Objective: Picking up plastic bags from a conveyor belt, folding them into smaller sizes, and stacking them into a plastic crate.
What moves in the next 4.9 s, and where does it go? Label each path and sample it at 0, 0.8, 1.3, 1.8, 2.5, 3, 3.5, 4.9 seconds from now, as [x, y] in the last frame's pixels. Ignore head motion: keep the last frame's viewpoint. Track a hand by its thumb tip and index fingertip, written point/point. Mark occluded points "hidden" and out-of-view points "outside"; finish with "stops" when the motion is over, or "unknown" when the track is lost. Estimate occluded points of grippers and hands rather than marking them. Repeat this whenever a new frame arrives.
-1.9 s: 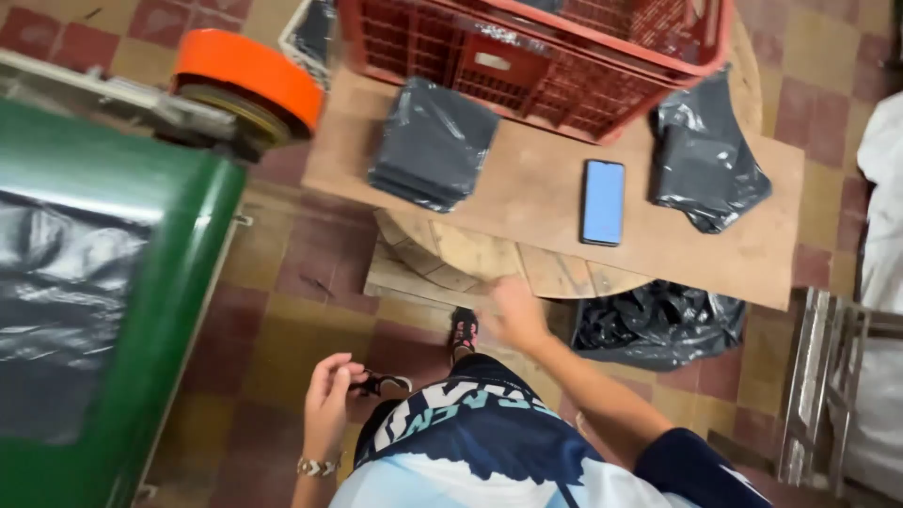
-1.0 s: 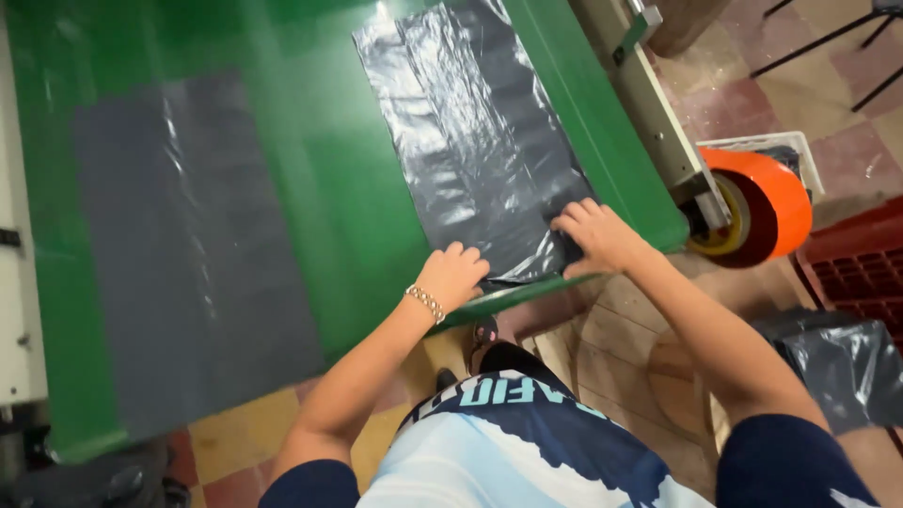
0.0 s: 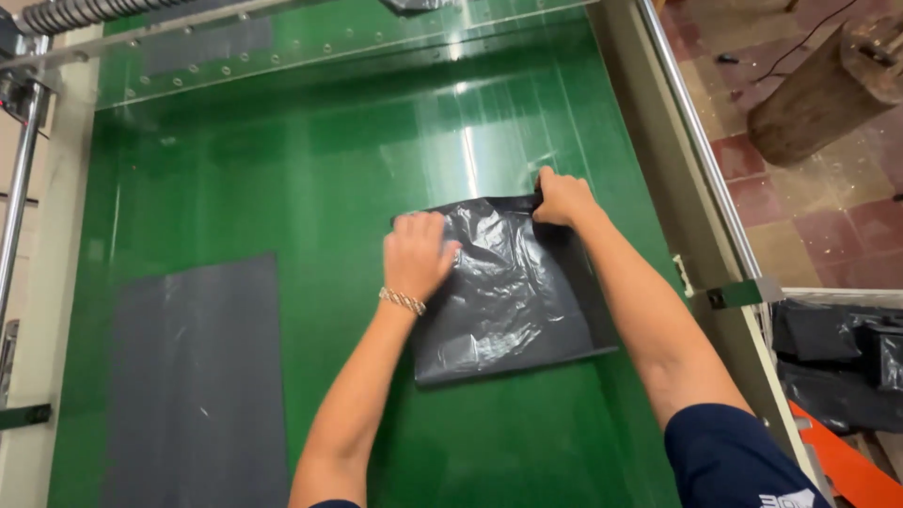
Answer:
glossy black plastic bag: [505, 289] [491, 334] [488, 338] [495, 389] [490, 394] [435, 468] stops
dark grey plastic bag: [198, 395] [198, 395] [198, 395] [198, 395] [198, 395] [198, 395] [231, 403] [256, 362]
left hand: [454, 246]/[439, 224] [425, 320]/[395, 293] [440, 389]/[429, 329] [480, 420]/[464, 428] [453, 377]/[434, 387] outside outside [61, 377]/[133, 364]
right hand: [532, 218]/[542, 188] [551, 374]/[548, 348] [541, 323]/[569, 281] [480, 452]/[466, 438] [525, 408]/[515, 413] outside outside [261, 402]/[218, 390]

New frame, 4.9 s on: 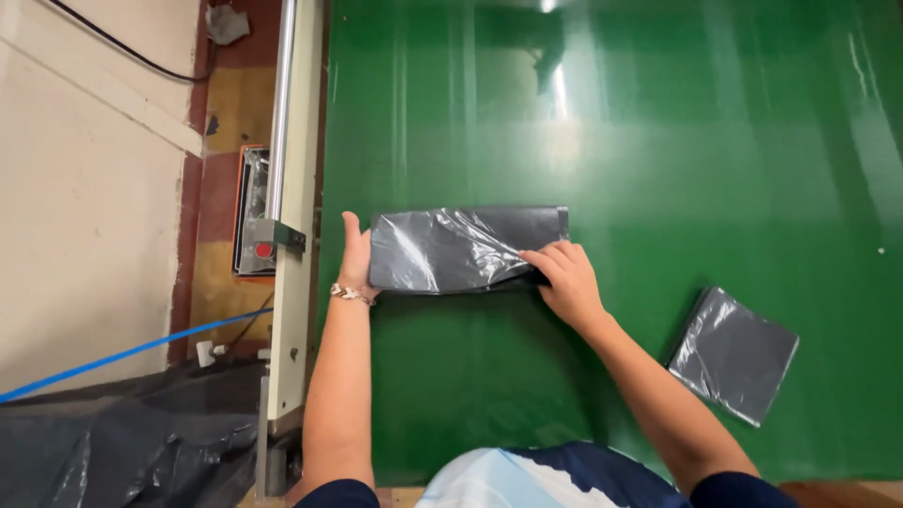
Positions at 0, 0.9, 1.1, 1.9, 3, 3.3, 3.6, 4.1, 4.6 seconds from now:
glossy black plastic bag: [734, 356] [734, 356] [734, 356] [734, 356] outside outside hidden hidden hidden
dark grey plastic bag: [466, 250] [494, 308] [502, 276] [607, 320] [836, 417] outside outside outside hidden
left hand: [349, 217]/[399, 220] [496, 356]/[481, 359] [464, 240]/[484, 281] [608, 345]/[606, 336] outside outside outside outside outside
right hand: [541, 277]/[522, 254] [484, 382]/[477, 368] [528, 321]/[523, 328] [643, 344]/[664, 323] outside outside outside outside outside

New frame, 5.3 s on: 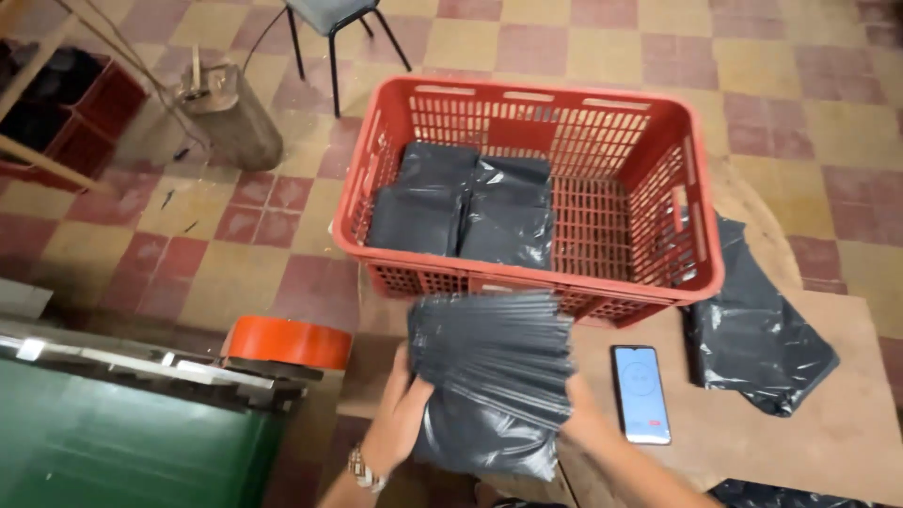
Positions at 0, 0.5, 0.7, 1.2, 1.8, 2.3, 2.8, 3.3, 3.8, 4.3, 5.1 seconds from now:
stack of folded black bags: [490, 381] [600, 162] [603, 166] [598, 185] [596, 173] hidden hidden hidden hidden hidden hidden
left hand: [430, 364]/[430, 332] [569, 141]/[554, 149] [589, 149]/[574, 155] [577, 181]/[561, 181] [543, 285]/[546, 280] outside/[368, 503] outside outside outside outside outside
right hand: [513, 361]/[526, 329] [615, 141]/[626, 148] [616, 146]/[623, 156] [600, 173]/[614, 174] [576, 216]/[573, 159] unknown

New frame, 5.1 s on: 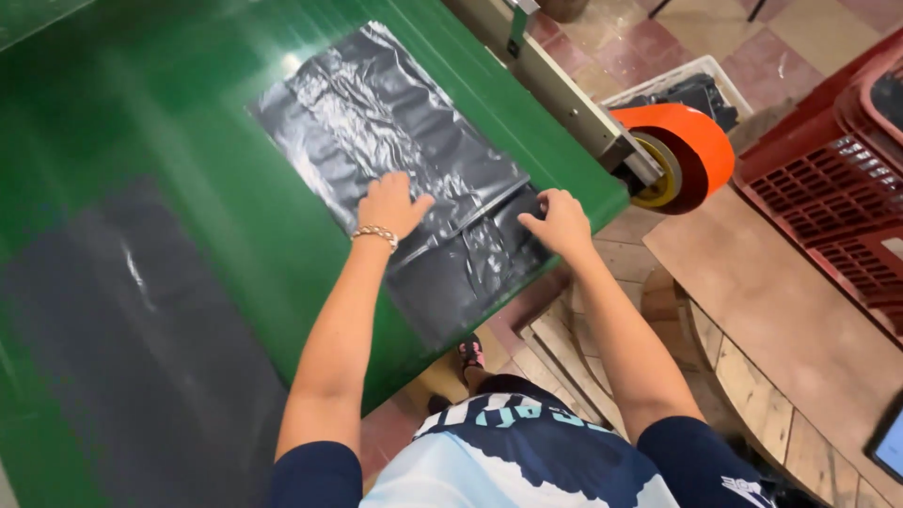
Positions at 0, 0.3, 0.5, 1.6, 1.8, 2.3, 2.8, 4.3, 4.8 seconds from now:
glossy black plastic bag: [406, 183] [426, 189] [428, 182] [423, 169] [396, 145] [379, 135] [365, 121] [389, 147] [410, 169]
left hand: [430, 200]/[408, 188] [461, 240]/[450, 235] [489, 267]/[484, 268] [484, 320]/[485, 241] [432, 301]/[405, 221] [301, 139]/[293, 134] [373, 142]/[358, 130] [382, 213]/[341, 174] [410, 193]/[408, 212]
right hand: [521, 220]/[539, 203] [525, 229]/[540, 219] [532, 240]/[539, 201] [532, 253]/[535, 256] [470, 169]/[467, 175] [391, 64]/[402, 47] [381, 64]/[399, 59] [425, 126]/[424, 83] [422, 235]/[404, 224]

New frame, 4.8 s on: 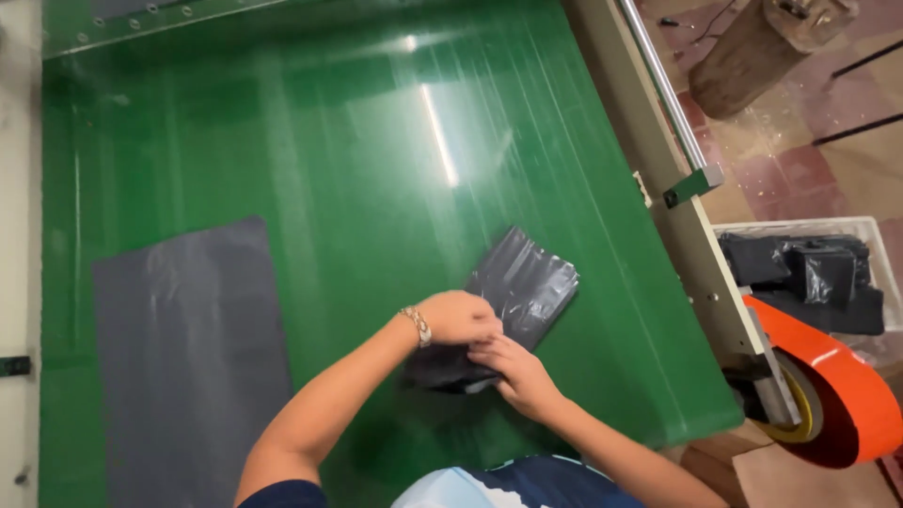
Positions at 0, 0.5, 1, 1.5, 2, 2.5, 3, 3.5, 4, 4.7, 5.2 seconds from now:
glossy black plastic bag: [508, 310] [531, 285] [518, 282] stops
dark grey plastic bag: [195, 378] [195, 378] [195, 378] [205, 403] [242, 315] [254, 304] [230, 335] [216, 344] [215, 346] [258, 361] [262, 358]
left hand: [497, 328]/[487, 339] [485, 276]/[473, 280] outside/[291, 498] outside/[196, 486] [81, 332]/[148, 341] [119, 300]/[106, 303] [56, 317]/[143, 309] [163, 356]/[132, 327] [139, 424]/[127, 395] [165, 361]/[207, 377] [189, 371]/[178, 368]
right hand: [492, 370]/[478, 350] [552, 312]/[543, 305] [393, 493]/[367, 475] outside [219, 296]/[229, 292] [243, 244]/[253, 204] [236, 299]/[219, 297] [184, 383]/[185, 357] [222, 355]/[225, 302] [263, 393]/[262, 384] [272, 391]/[280, 380]

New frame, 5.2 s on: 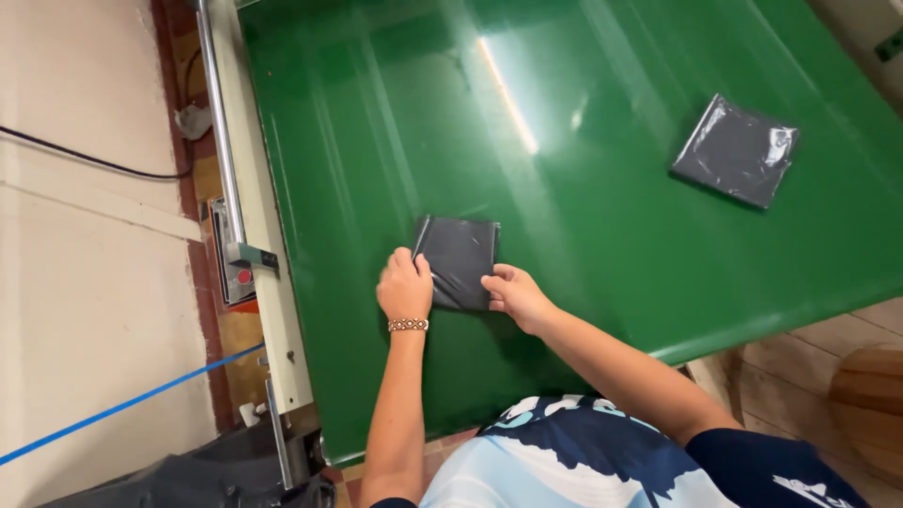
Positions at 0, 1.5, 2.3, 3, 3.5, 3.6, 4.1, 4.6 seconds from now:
glossy black plastic bag: [734, 152] [745, 173] hidden hidden hidden hidden hidden hidden
dark grey plastic bag: [457, 262] [734, 166] outside outside stops
left hand: [418, 260]/[407, 259] [724, 146]/[714, 128] outside outside outside outside outside [841, 482]/[814, 451]
right hand: [484, 282]/[483, 276] [760, 171]/[817, 114] outside outside outside outside outside outside

